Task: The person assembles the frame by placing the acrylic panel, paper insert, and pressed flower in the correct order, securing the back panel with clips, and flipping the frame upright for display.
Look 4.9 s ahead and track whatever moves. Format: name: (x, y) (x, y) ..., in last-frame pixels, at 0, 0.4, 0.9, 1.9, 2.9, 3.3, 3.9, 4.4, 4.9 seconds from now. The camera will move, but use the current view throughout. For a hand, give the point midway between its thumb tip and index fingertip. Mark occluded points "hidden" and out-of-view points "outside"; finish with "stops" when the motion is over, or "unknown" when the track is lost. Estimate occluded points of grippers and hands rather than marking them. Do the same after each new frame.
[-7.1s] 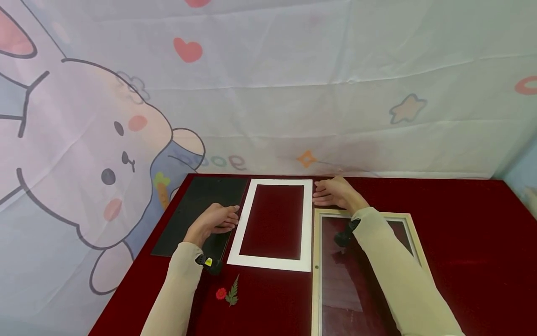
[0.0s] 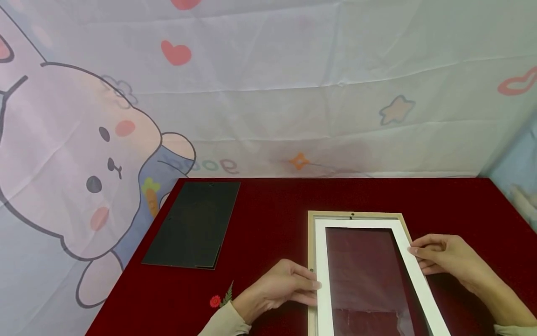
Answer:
left hand: (315, 277) (315, 274) (314, 273) (315, 274) (312, 273) (307, 271) (282, 271) (258, 273) unknown
right hand: (398, 245) (399, 243) (397, 246) (391, 249) (391, 253) (386, 253) stops

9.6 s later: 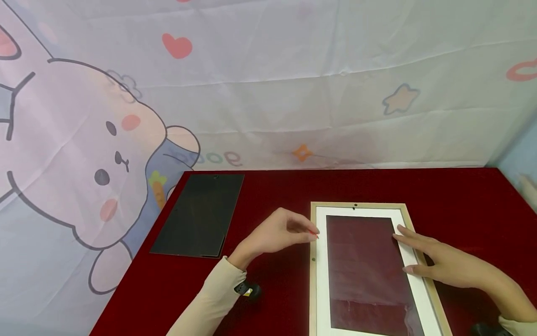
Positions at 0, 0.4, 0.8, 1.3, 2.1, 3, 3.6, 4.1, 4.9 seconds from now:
small red pressed flower: (314, 235) (332, 236) (342, 236) (351, 231) (353, 237) stops
left hand: (311, 233) (328, 232) (338, 232) (345, 228) (347, 232) (346, 231) (346, 233) (337, 230) (283, 244)

